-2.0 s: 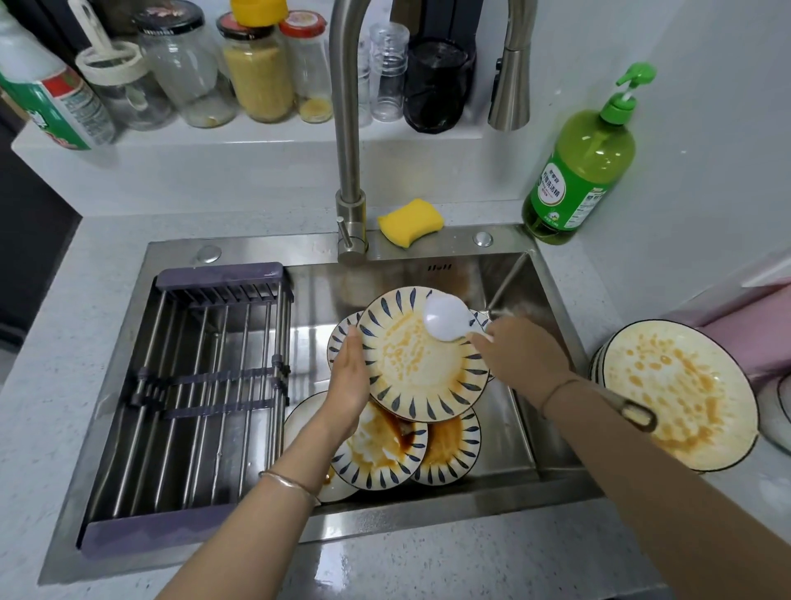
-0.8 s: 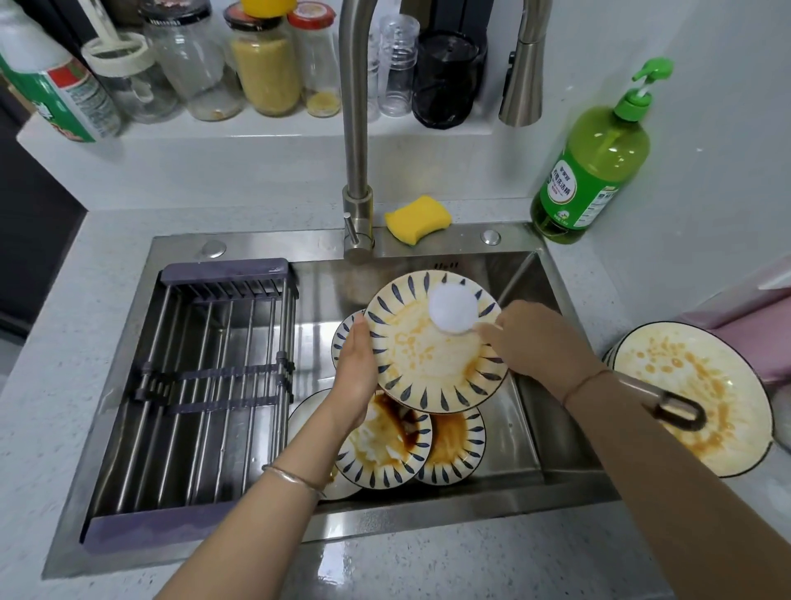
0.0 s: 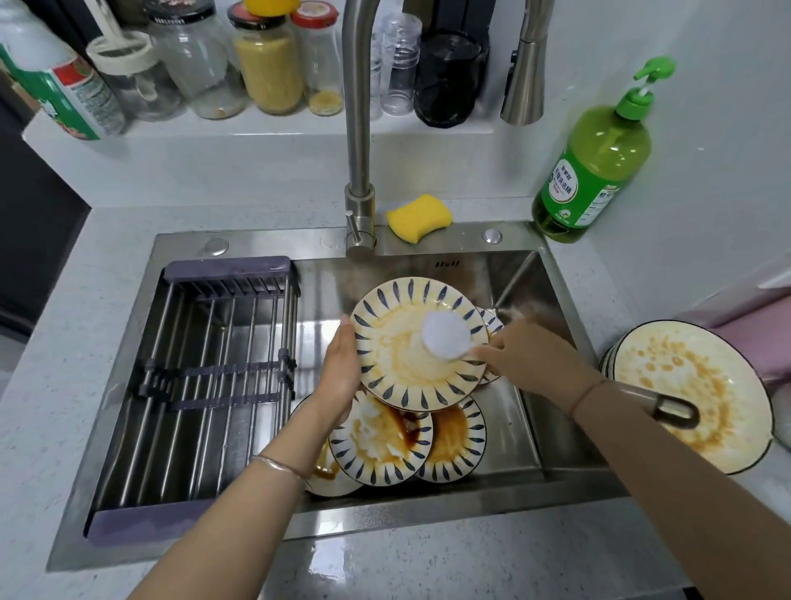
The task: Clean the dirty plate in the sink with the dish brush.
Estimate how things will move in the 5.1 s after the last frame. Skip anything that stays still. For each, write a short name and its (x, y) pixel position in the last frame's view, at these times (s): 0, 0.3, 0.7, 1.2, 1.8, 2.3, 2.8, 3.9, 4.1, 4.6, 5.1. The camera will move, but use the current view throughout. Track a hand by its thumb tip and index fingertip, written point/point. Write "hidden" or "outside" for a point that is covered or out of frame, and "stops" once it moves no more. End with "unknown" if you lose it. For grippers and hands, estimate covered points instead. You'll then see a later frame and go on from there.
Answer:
white dish brush with grey handle: (501, 356) (476, 347) (463, 347) (480, 337) (510, 346) (505, 377) (508, 387) (466, 359) (499, 325) (490, 352) (503, 351)
blue-striped rim plate: (419, 344) (438, 349) (446, 357) (441, 361) (398, 339) (408, 354) (421, 334) (408, 355) (410, 360) (409, 357) (402, 350)
left hand: (344, 313)/(377, 317) (364, 318)/(395, 320) (373, 319)/(401, 323) (368, 322)/(399, 327) (328, 318)/(360, 323) (345, 320)/(374, 337) (417, 400)/(444, 341) (416, 360)/(404, 326) (418, 362)/(410, 317) (420, 356)/(407, 311) (406, 348)/(388, 309)
right hand: (468, 345)/(500, 367) (444, 331)/(470, 359) (434, 338)/(462, 366) (452, 324)/(477, 350) (477, 320)/(485, 351) (460, 341)/(466, 356) (467, 336)/(467, 345) (420, 340)/(424, 356) (461, 299)/(462, 326) (448, 326)/(450, 347) (479, 310)/(479, 349)

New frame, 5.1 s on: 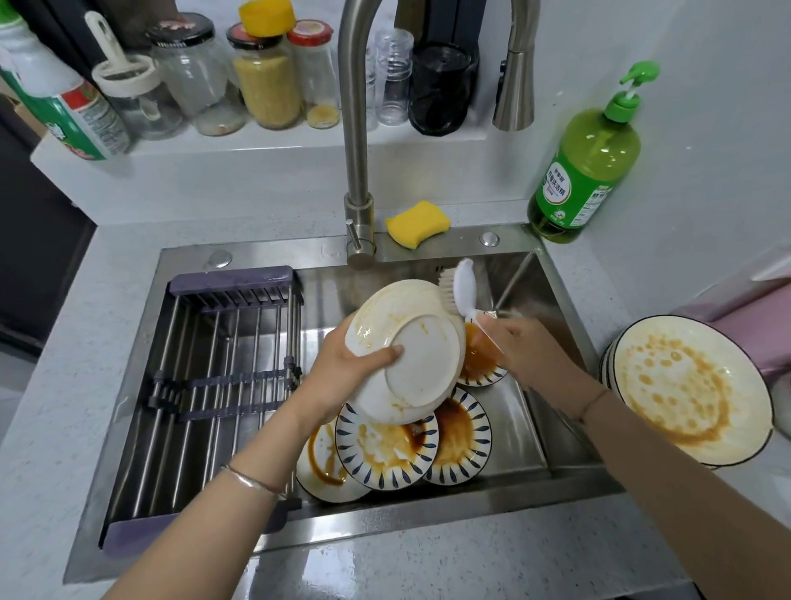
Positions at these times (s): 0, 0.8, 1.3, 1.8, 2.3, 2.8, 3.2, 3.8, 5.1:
white dish brush with grey handle: (504, 350) (522, 341) (528, 391) (567, 363) (512, 395) (534, 380) (545, 354) (548, 337) (566, 321)
blue-striped rim plate: (405, 353) (394, 278) (409, 274) (417, 266) (414, 273) (422, 279) (439, 292) (397, 282) (396, 286)
left hand: (409, 351)/(390, 313) (371, 269)/(374, 263) (387, 268)/(390, 271) (397, 261)/(400, 264) (395, 267)/(398, 273) (400, 278)/(413, 273) (409, 301)/(417, 290) (371, 277)/(378, 276) (367, 276)/(379, 282)
right hand: (479, 312)/(480, 350) (507, 324)/(499, 354) (492, 360)/(485, 375) (536, 329)/(531, 357) (475, 364)/(474, 377) (502, 303)/(492, 315) (485, 293)/(495, 294) (515, 301)/(498, 309) (521, 293)/(508, 306)

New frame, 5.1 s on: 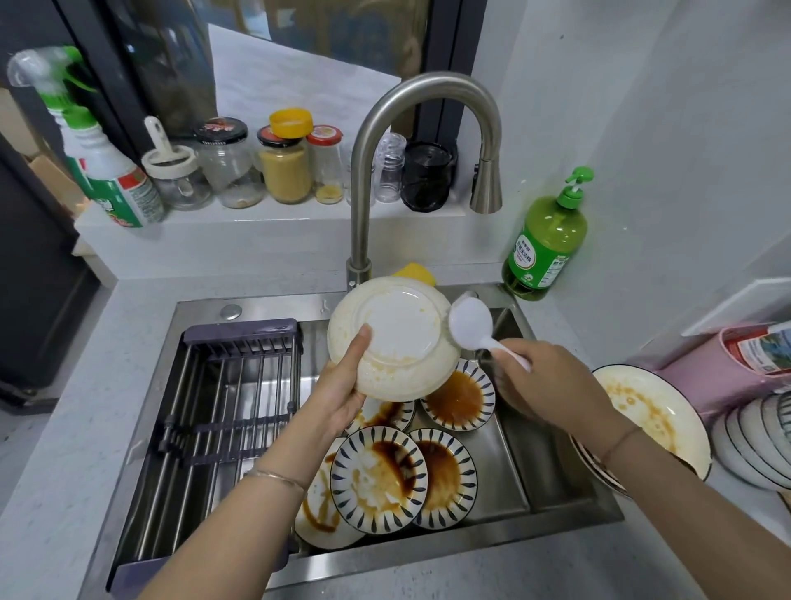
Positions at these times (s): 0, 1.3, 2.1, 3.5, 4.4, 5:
white dish brush with grey handle: (531, 369) (500, 397) (499, 378) (782, 487) (757, 469) (612, 344)
blue-striped rim plate: (393, 339) (413, 368) (410, 372) (631, 408) (625, 431) (643, 429)
left hand: (370, 331)/(377, 335) (376, 347)/(391, 358) (365, 354)/(386, 358) (586, 342)/(612, 365) (601, 365)/(594, 365) (604, 246)/(588, 285)
right hand: (495, 346)/(486, 356) (449, 372)/(456, 377) (473, 358)/(467, 364) (730, 413)/(711, 405) (708, 423)/(703, 409) (607, 275)/(573, 314)

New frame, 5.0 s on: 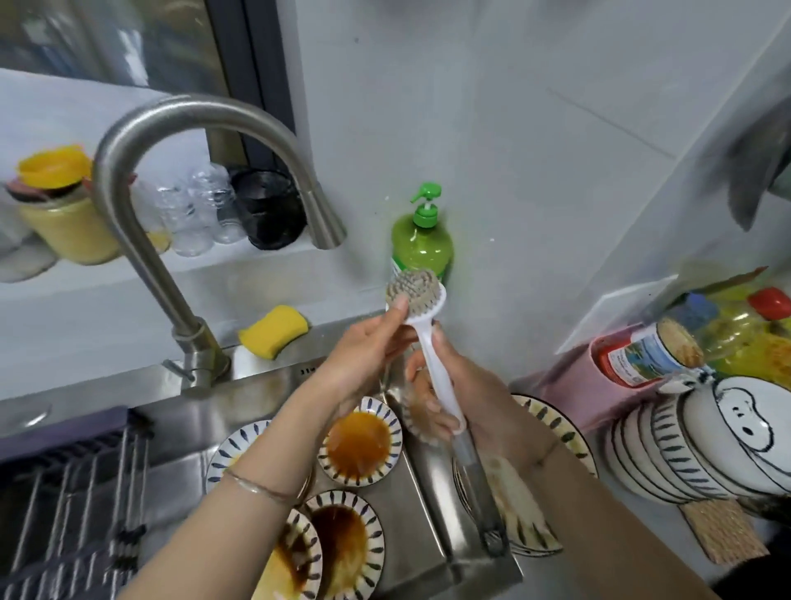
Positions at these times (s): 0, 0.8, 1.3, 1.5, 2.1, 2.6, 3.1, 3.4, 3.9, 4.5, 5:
white dish brush with grey handle: (450, 408) (415, 296) (412, 287) (410, 292) (403, 302) (373, 347) (323, 461) (319, 489) (309, 518) (318, 513) (321, 527)
blue-striped rim plate: (278, 563) (278, 563) (278, 563) (278, 563) (278, 563) (278, 563) (278, 563) (278, 563) (270, 573) (255, 520) (248, 495)
left hand: (418, 294)/(433, 327) (400, 222)/(414, 243) (400, 221)/(413, 234) (398, 224)/(411, 239) (391, 227)/(399, 254) (353, 276)/(369, 295) (278, 396)/(303, 405) (229, 492)/(228, 494) (234, 552)/(233, 571) (242, 498)/(236, 489) (193, 476)/(216, 466)
right hand: (434, 325)/(403, 378) (420, 176)/(404, 192) (422, 182)/(409, 192) (422, 181)/(409, 193) (420, 179)/(410, 195) (396, 292)/(407, 287) (310, 420)/(294, 456) (305, 455)/(294, 494) (296, 481)/(287, 523) (305, 481)/(299, 521) (285, 500)/(299, 526)

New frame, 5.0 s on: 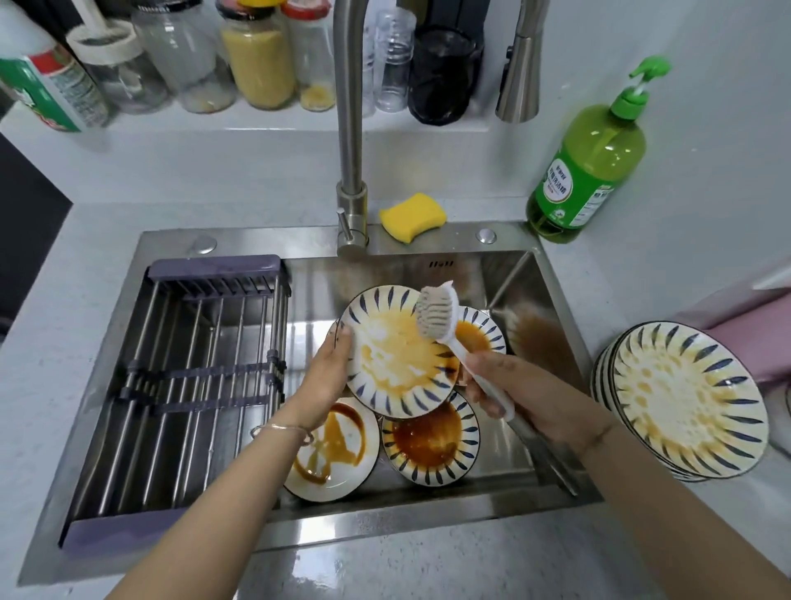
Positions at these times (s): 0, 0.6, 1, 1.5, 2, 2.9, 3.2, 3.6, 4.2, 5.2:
white dish brush with grey handle: (488, 387) (458, 369) (450, 357) (474, 328) (455, 327) (455, 376) (487, 395) (488, 395) (516, 401) (511, 362)
blue-striped rim plate: (398, 351) (419, 342) (414, 344) (426, 341) (435, 327) (420, 328) (412, 332) (410, 335) (406, 339) (427, 357)
left hand: (351, 322)/(362, 323) (354, 319)/(379, 321) (350, 320)/(374, 320) (356, 321)/(385, 321) (361, 312)/(402, 319) (344, 311)/(384, 323) (336, 309)/(368, 314) (337, 300)/(364, 308) (334, 302)/(363, 308) (354, 326)/(386, 327)
right hand: (458, 354)/(459, 384) (421, 352)/(439, 380) (418, 342)/(439, 373) (438, 302)/(454, 325) (419, 295)/(427, 330) (410, 350)/(429, 387) (429, 373)/(457, 409) (438, 373)/(462, 407) (460, 382)/(487, 416) (476, 339)/(498, 373)

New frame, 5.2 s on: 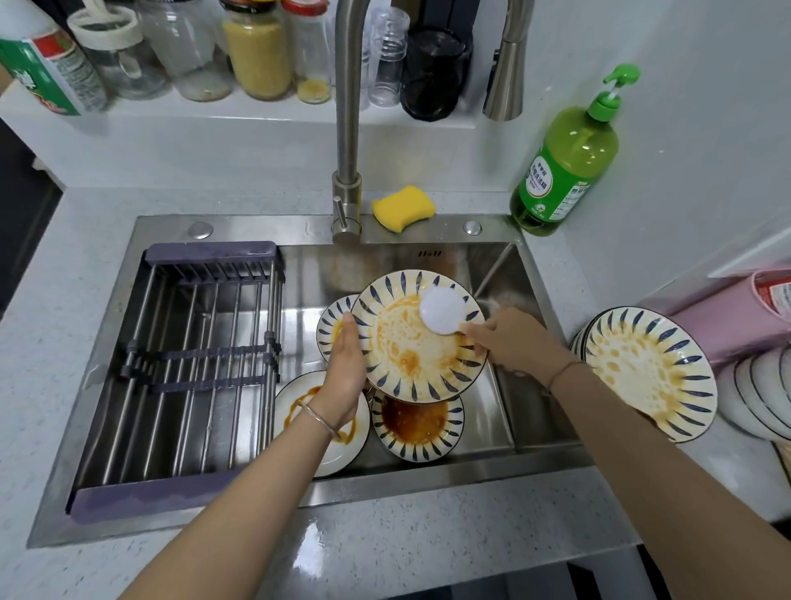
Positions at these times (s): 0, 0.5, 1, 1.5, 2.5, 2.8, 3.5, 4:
white dish brush with grey handle: (494, 340) (492, 332) (452, 346) (441, 354) (449, 371) (430, 378) (459, 331) (453, 345)
blue-striped rim plate: (418, 335) (430, 343) (442, 339) (436, 330) (421, 340) (423, 330) (411, 343) (411, 343)
left hand: (349, 308)/(378, 310) (359, 314)/(390, 315) (367, 314)/(405, 322) (359, 306)/(393, 312) (346, 311)/(382, 323) (338, 310)/(378, 324) stops
right hand: (463, 319)/(482, 350) (478, 315)/(474, 308) (425, 311)/(439, 347) (406, 318)/(428, 354) (408, 352)/(437, 377) (390, 346)/(415, 384) (426, 307)/(444, 333) (442, 325)/(428, 309)

